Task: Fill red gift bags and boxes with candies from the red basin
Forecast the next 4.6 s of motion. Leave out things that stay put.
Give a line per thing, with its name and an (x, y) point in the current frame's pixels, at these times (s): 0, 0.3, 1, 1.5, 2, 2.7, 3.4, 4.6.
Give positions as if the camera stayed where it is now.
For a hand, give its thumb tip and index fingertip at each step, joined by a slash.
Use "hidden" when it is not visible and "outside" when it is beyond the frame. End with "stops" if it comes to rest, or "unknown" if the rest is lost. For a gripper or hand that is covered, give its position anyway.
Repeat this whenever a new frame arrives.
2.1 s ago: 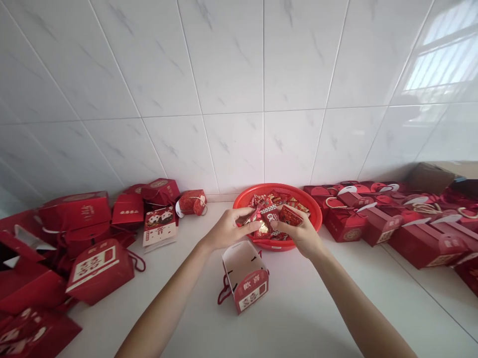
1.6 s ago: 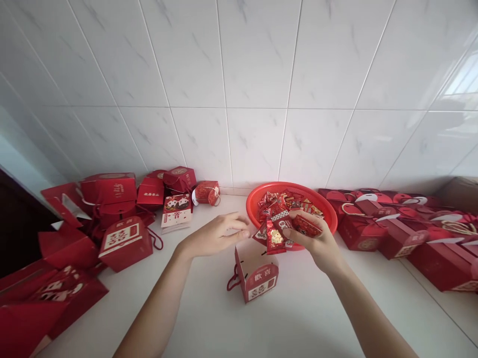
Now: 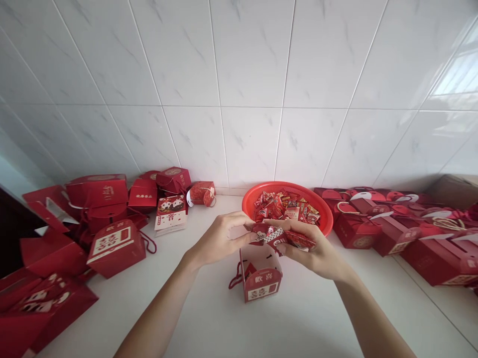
red gift box with cream label: (261, 274) (261, 274) (261, 274) (261, 274) (261, 274) (261, 274) (259, 272) (268, 282)
bunch of red wrapped candies: (282, 237) (287, 244) (290, 244) (290, 246) (292, 246) (301, 227) (289, 230) (263, 270)
dark red candy packet: (259, 231) (261, 230) (262, 226) (264, 227) (263, 228) (260, 246) (257, 267) hidden
left hand: (259, 234)/(262, 231) (256, 231)/(262, 228) (257, 227)/(258, 222) (257, 233)/(261, 234) (253, 233)/(260, 234) (256, 234)/(259, 235) (250, 269)/(259, 241) (252, 288)/(274, 253)
right hand: (277, 246)/(274, 243) (281, 253)/(279, 252) (279, 250)/(276, 249) (287, 240)/(272, 235) (289, 243)/(275, 231) (295, 230)/(294, 227) (277, 227)/(279, 228) (271, 260)/(256, 255)

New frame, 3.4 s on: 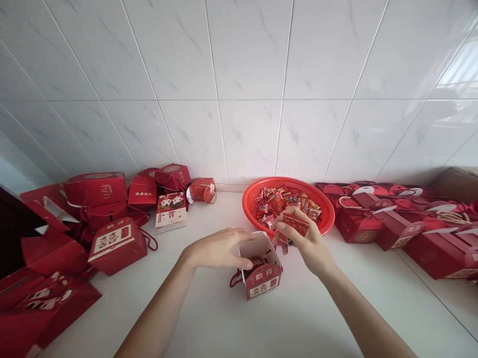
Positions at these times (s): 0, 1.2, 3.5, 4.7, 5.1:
red gift box with cream label: (260, 268) (269, 279) (271, 269) (270, 270) (273, 285)
bunch of red wrapped candies: (290, 227) (265, 266) (270, 280) stops
left hand: (251, 265)/(260, 237) (253, 285)/(275, 249) unknown
right hand: (278, 224)/(280, 225) (272, 256)/(257, 252) (299, 282)/(287, 258) (276, 284)/(273, 275) (277, 306)/(276, 273)

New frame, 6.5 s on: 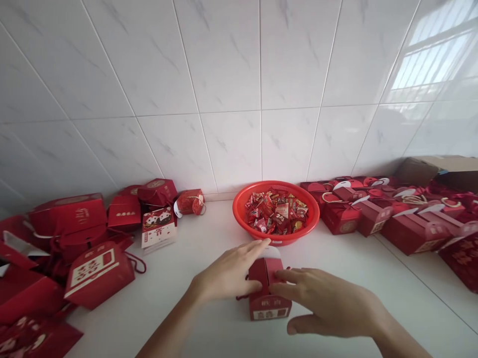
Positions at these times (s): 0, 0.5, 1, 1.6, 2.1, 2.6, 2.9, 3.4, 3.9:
red gift box with cream label: (269, 290) (267, 292) (268, 292) (268, 292) (267, 293) (271, 293) (272, 293) (271, 281) (280, 281)
left hand: (255, 286)/(269, 239) (258, 285)/(267, 274) (269, 278)/(263, 280) (262, 300)/(262, 276) (262, 283)/(273, 255) (259, 305)/(267, 250) (260, 294)/(265, 246) (257, 310)/(282, 244) (287, 310)/(297, 266)
right hand: (286, 332)/(270, 299) (277, 299)/(278, 304) (278, 290)/(284, 278) (277, 293)/(296, 286) (286, 287)/(284, 277) (284, 304)/(278, 285) (283, 318)/(273, 291) (270, 268)/(267, 260) (287, 258)/(284, 261)

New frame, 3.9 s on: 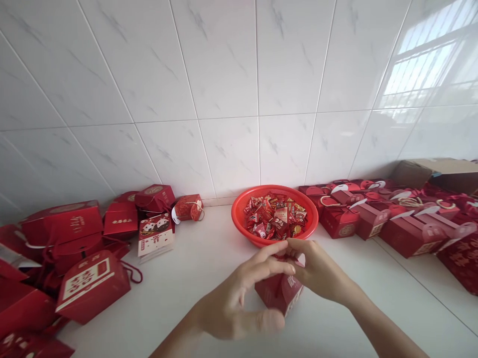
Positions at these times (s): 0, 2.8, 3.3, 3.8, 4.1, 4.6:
red gift box with cream label: (281, 288) hidden hidden hidden (448, 267) (448, 267)
red gift box with round gold emblem: (155, 199) (155, 199) (146, 200) (214, 264) (263, 308) (270, 297)

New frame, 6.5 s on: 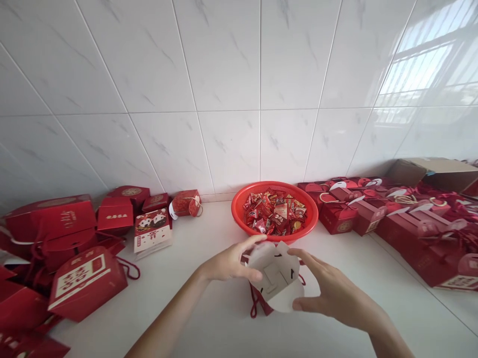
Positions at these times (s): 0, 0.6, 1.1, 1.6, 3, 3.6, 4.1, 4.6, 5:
left hand: (264, 280)/(270, 238) (261, 278)/(265, 257) (254, 290)/(262, 243) (247, 281)/(257, 248) (281, 220)/(284, 207) (266, 210)/(270, 206) (287, 222)/(286, 216) (267, 222)/(268, 216) (268, 212)/(272, 211)
right hand: (295, 304)/(285, 254) (288, 258)/(287, 261) (286, 289)/(287, 263) (287, 292)/(283, 256) (295, 195)/(295, 194) (297, 195)/(297, 193) (302, 193)/(305, 191) stops

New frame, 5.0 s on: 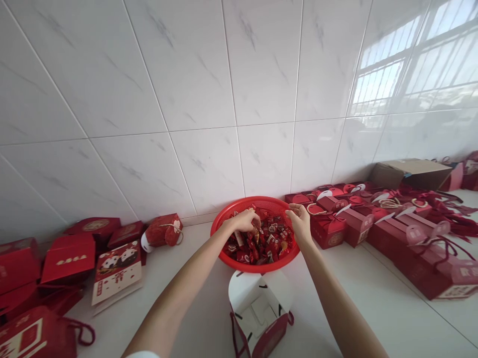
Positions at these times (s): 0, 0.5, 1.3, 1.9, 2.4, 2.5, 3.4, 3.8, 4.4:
gold and red candy packet: hidden (262, 221) (272, 212) (274, 210) (278, 210) (278, 209) (274, 215) (277, 211) (278, 208)
small red and white candy: hidden hidden hidden hidden hidden (265, 238) (264, 219) (269, 219) (277, 216)
left hand: (255, 234)/(260, 231) (262, 213)/(262, 213) (263, 206)/(264, 216) (271, 228)/(273, 221) (267, 252)/(263, 248) (269, 245)/(261, 243) (262, 217)/(269, 216) (260, 215)/(269, 210) (270, 226)/(273, 225)
right hand: (287, 210)/(289, 207) (281, 210)/(283, 209) (276, 216)/(275, 211) (274, 214)/(275, 212) (278, 213)/(280, 210) (278, 212)/(278, 208) (271, 212)/(271, 214) (270, 221)/(272, 210) (276, 211)/(277, 208)

